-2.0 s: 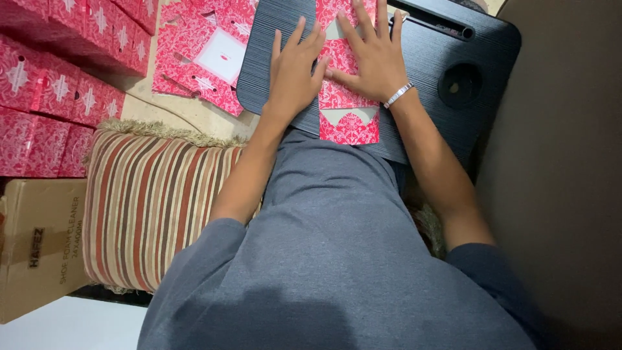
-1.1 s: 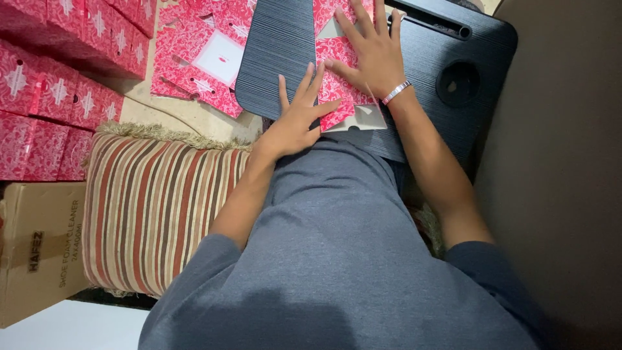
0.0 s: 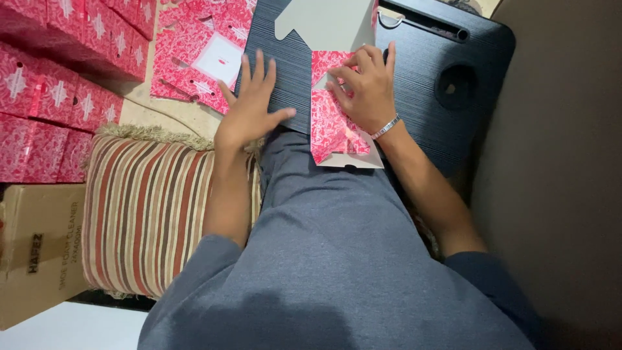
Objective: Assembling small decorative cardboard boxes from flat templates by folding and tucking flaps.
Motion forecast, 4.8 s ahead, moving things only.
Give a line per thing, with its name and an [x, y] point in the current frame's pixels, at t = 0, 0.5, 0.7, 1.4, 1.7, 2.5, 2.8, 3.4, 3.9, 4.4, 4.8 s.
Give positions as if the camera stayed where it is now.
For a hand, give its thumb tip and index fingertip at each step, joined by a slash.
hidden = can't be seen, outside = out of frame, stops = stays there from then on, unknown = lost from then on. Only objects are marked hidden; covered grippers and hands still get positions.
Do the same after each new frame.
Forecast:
left hand: [300, 114]/[277, 60] [310, 50]/[274, 9] [306, 49]/[273, 12] [330, 66]/[313, 14] [332, 65]/[331, 28] [319, 72]/[307, 40] [318, 44]/[304, 13] [318, 31]/outside [319, 78]/[308, 43] [322, 90]/[311, 57] [323, 88]/[319, 65]
right hand: [327, 82]/[332, 75] [325, 82]/[335, 46] [320, 83]/[361, 32] [326, 76]/[349, 27] [327, 76]/[332, 31] [321, 83]/[319, 44] stops

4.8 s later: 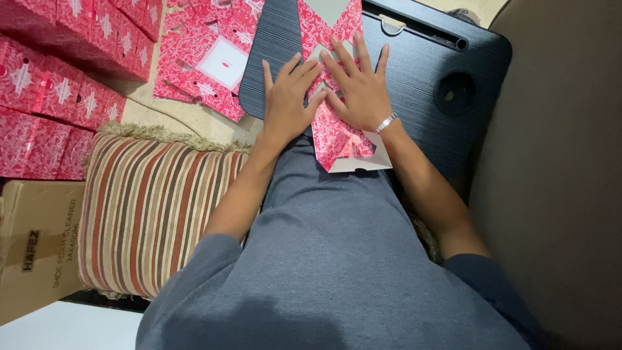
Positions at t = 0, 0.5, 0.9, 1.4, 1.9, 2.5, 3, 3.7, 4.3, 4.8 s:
pink patterned cardboard box: [338, 83] [333, 90] [296, 83] [291, 79] [290, 78] [283, 71] [301, 60] [291, 48] [293, 66] [298, 64]
left hand: [324, 91]/[321, 69] [316, 83]/[311, 63] [271, 66]/[263, 65] [281, 93]/[268, 64] [304, 120]/[291, 61] [293, 125]/[273, 88] [316, 95]/[315, 91] [299, 97]/[311, 82] [319, 92]/[305, 108] [324, 96]/[317, 95]
right hand: [323, 88]/[321, 51] [359, 70]/[355, 31] [376, 58]/[362, 30] [394, 71]/[382, 45] [400, 123]/[391, 103] [333, 160]/[339, 155] [374, 92]/[374, 89] [355, 94]/[361, 91] [355, 90]/[360, 90] [366, 85]/[373, 88]

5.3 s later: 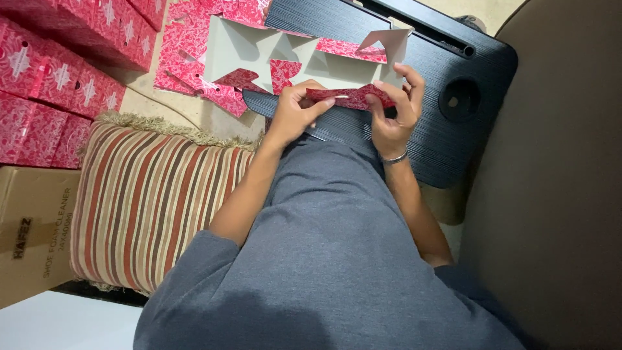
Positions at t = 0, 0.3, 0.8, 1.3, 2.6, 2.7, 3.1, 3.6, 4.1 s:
pink patterned cardboard box: [309, 64] [307, 65] [309, 65] [307, 66] [326, 62] [328, 62] [341, 61] [355, 61] [326, 63]
left hand: [334, 103]/[331, 101] [334, 100]/[330, 105] [337, 106]/[334, 109] [340, 102]/[338, 98] [330, 94]/[309, 62] [333, 94]/[316, 65] [341, 100]/[345, 77] [354, 114]/[356, 88] [311, 87]/[316, 67]
right hand: [368, 92]/[376, 84] [367, 97]/[369, 85] [359, 102]/[359, 90] [359, 97]/[357, 97] [374, 95]/[378, 101] [367, 100]/[372, 107] [351, 103]/[359, 106] [354, 103]/[362, 103] [354, 108]/[349, 93]

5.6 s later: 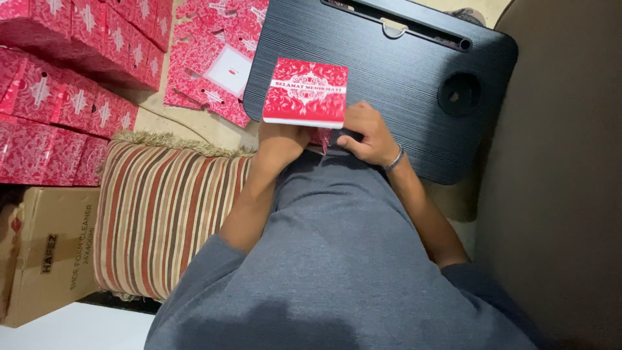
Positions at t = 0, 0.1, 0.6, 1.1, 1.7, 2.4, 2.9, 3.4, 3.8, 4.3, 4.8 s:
pink patterned cardboard box: [307, 102] [308, 97] [317, 91] [334, 83] [342, 84] [339, 100] [330, 94] [351, 76] [355, 75] [337, 81] [350, 83]
left hand: [319, 115]/[310, 104] [323, 108]/[314, 105] [337, 109]/[330, 112] [339, 116]/[326, 125] [331, 133]/[323, 124] [335, 126]/[328, 125] [338, 128]/[329, 127] [347, 136]/[339, 121] [345, 124]/[334, 120] [355, 141]/[360, 99] [340, 129]/[338, 110]
right hand: [333, 143]/[329, 125] [338, 145]/[330, 122] [348, 143]/[339, 115] [380, 140]/[355, 99] [358, 110]/[365, 90] [369, 106]/[375, 107] [350, 112]/[349, 115] [360, 110]/[351, 115] [363, 111]/[356, 109] [348, 125]/[345, 126] [366, 115]/[380, 116]

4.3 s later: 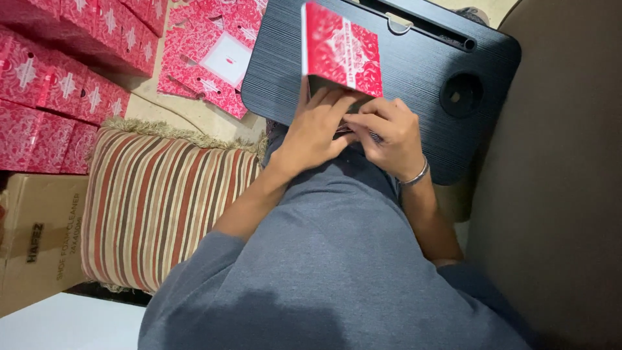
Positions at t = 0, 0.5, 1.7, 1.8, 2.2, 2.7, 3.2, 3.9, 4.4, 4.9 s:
pink patterned cardboard box: [340, 73] [354, 76] [359, 119] [361, 116] [358, 111] [357, 111] [361, 113] [359, 112] [355, 103] [352, 108]
left hand: [356, 136]/[364, 93] [342, 123]/[340, 104] [324, 146]/[347, 161] [331, 140]/[346, 152] [338, 136]/[335, 127] [348, 132]/[345, 114] [351, 132]/[353, 130] [346, 128]/[358, 128] [341, 119]/[335, 79] [320, 113]/[319, 62]
right hand: [351, 119]/[347, 121] [369, 110]/[383, 112] [395, 155]/[382, 167] [394, 141]/[379, 152] [386, 133]/[377, 146] [391, 144]/[387, 158] [358, 136]/[361, 134] [361, 129]/[364, 129] [368, 126]/[379, 101] [382, 131]/[419, 56]

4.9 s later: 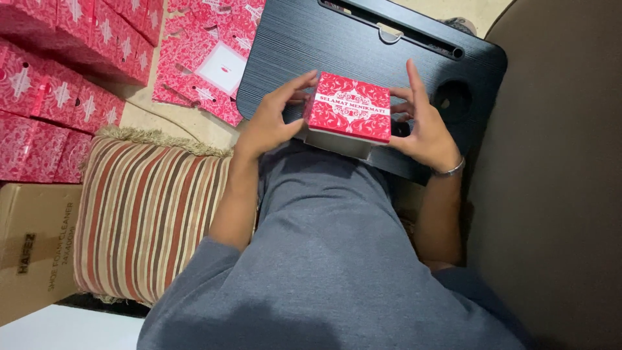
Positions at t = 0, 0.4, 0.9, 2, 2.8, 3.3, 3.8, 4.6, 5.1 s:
pink patterned cardboard box: [348, 114] [351, 107] [348, 105] [348, 108] [351, 109] [354, 107] [353, 110] [352, 108] [350, 99]
left hand: [317, 119]/[315, 70] [313, 118]/[314, 82] [319, 114]/[314, 77] [307, 108]/[313, 80] [311, 110]/[314, 80] [319, 110]/[318, 78] [321, 112]/[319, 78] [315, 109]/[317, 78] [316, 108]/[315, 77]
right hand: [377, 136]/[412, 63] [382, 115]/[401, 69] [376, 113]/[395, 68] [380, 111]/[396, 70] [386, 110]/[399, 74] [387, 107]/[400, 74] [388, 109]/[400, 74] [389, 111]/[400, 75] [376, 116]/[394, 73]

